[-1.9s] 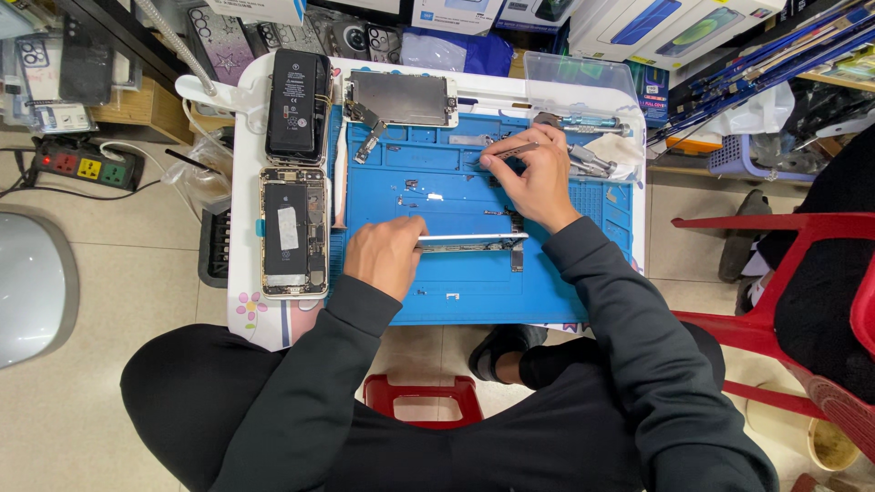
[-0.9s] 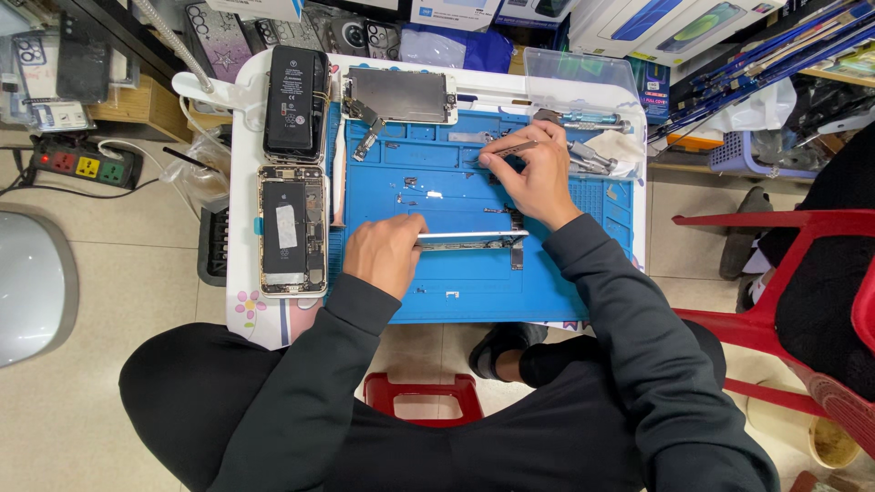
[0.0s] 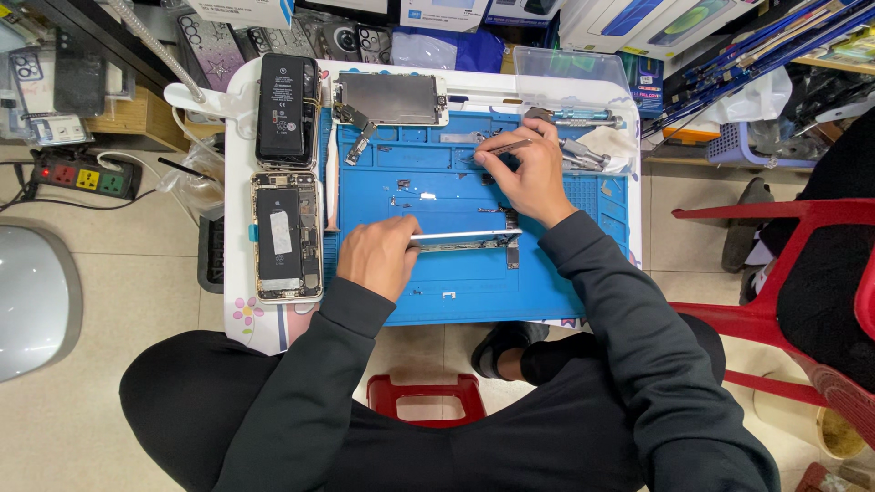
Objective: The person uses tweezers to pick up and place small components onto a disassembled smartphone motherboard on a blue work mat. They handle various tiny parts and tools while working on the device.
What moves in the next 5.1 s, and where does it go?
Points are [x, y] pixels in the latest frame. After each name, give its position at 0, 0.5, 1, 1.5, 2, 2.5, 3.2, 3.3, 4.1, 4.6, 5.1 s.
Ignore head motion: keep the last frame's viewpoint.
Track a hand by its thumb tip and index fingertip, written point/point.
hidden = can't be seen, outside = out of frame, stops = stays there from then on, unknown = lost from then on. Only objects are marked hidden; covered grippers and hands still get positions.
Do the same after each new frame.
metal tweezers: [509, 146] [507, 146] [508, 146] [511, 143] [527, 141] [612, 184] [586, 201] [588, 198] [582, 206] stops
silver precision screwdriver: [584, 152] [584, 152] [584, 152] [584, 152] [584, 152] [584, 152] [584, 152] [584, 152] [633, 142] [488, 237] [454, 239]
opened smartphone with white screen attached: [459, 241] [459, 241] [459, 240] [459, 241] [459, 240] [458, 239] [460, 239] [460, 239] [459, 240] [452, 242] [436, 240]
right hand: [479, 151]/[478, 153] [478, 152]/[478, 153] [477, 150]/[479, 151] [482, 146]/[480, 149] [497, 140]/[493, 141] [597, 193]/[598, 183] [577, 202]/[579, 169] [575, 193]/[592, 161] [615, 142]/[616, 138] [474, 231]/[478, 240] [440, 235]/[448, 238]

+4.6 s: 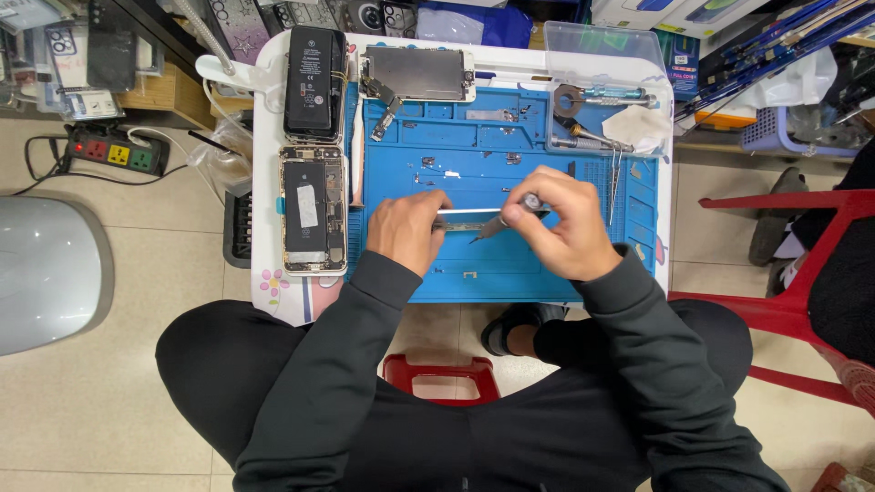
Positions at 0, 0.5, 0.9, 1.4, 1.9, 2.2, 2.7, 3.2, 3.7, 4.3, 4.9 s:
silver precision screwdriver: [517, 210] [481, 213] [475, 215] [475, 214] [446, 208] [444, 210] [444, 213] [447, 214] [447, 212] [444, 216] [453, 218]
opened smartphone with white screen attached: [476, 220] [460, 218] [455, 217] [454, 217] [475, 216] [475, 218] [475, 216] [476, 217] [477, 217] [474, 212] [468, 218]
right hand: [503, 204]/[505, 214] [467, 210]/[474, 213] [462, 210]/[467, 215] [462, 212]/[468, 216] [442, 215]/[446, 204] [450, 208]/[443, 200] [451, 208]/[445, 191] [459, 209]/[449, 198] [461, 209]/[452, 198] [449, 213]/[451, 202] [463, 214]/[466, 216]

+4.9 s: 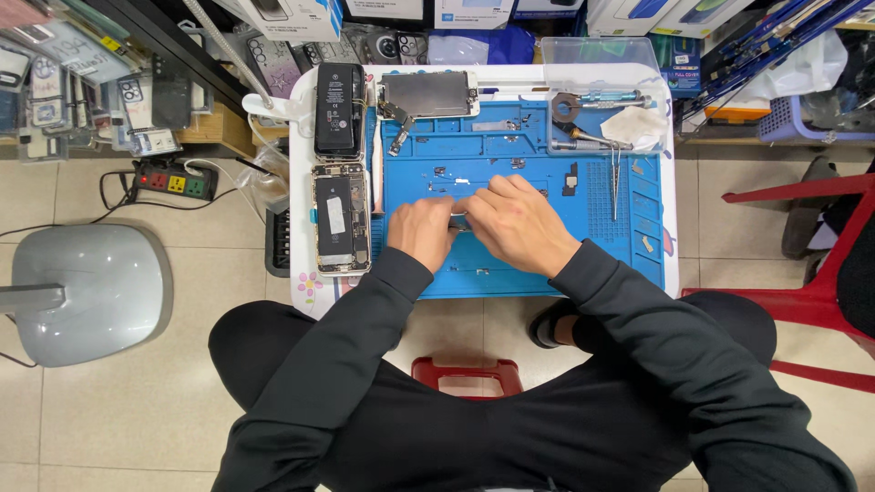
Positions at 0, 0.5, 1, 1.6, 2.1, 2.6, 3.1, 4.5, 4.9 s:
metal tweezers: [615, 183] [615, 183] [615, 183] [615, 183] [615, 183] [615, 183] [615, 183] [544, 256] [502, 244]
silver precision screwdriver: [459, 216] [463, 213] [462, 210] [461, 213] [466, 214] [570, 121] [616, 112] [600, 128] [600, 128]
right hand: [469, 213]/[472, 215] [472, 213]/[467, 206] [472, 216]/[466, 204] [477, 213]/[469, 209] [478, 212]/[470, 212] [591, 118]/[575, 113] [627, 116]/[619, 100] [516, 243]/[532, 216] [481, 237]/[473, 230]

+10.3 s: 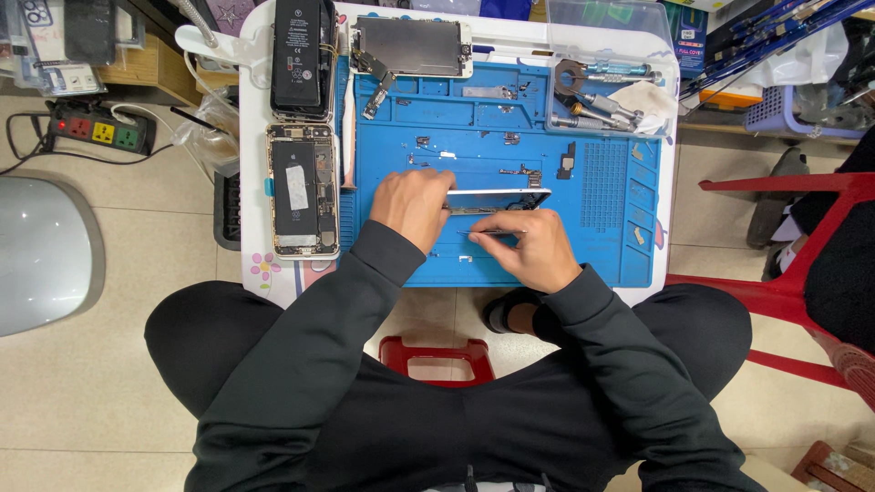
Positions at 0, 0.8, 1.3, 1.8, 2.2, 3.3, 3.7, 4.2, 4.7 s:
metal tweezers: [495, 232] [551, 98] [540, 100] [538, 101] [541, 101] [486, 228] stops
right hand: [477, 232]/[472, 233] [518, 100]/[520, 100] [510, 105]/[511, 104] [508, 106]/[510, 103] [510, 106]/[513, 100] [472, 221]/[466, 222] stops

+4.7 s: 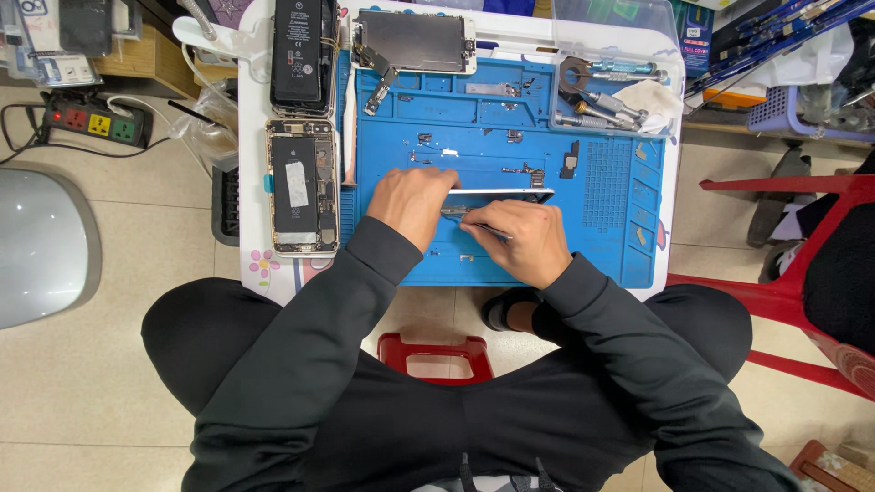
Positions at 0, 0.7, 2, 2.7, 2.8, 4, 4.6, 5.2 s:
metal tweezers: [487, 227] [485, 224] [559, 104] [554, 104] [554, 104] [560, 103] [705, 112] [626, 175]
right hand: [469, 221]/[465, 224] [468, 219]/[461, 220] [528, 109]/[531, 103] [526, 109]/[530, 103] [526, 109]/[529, 102] [529, 110]/[530, 102] [732, 107]/[716, 73] [629, 164]/[641, 134]

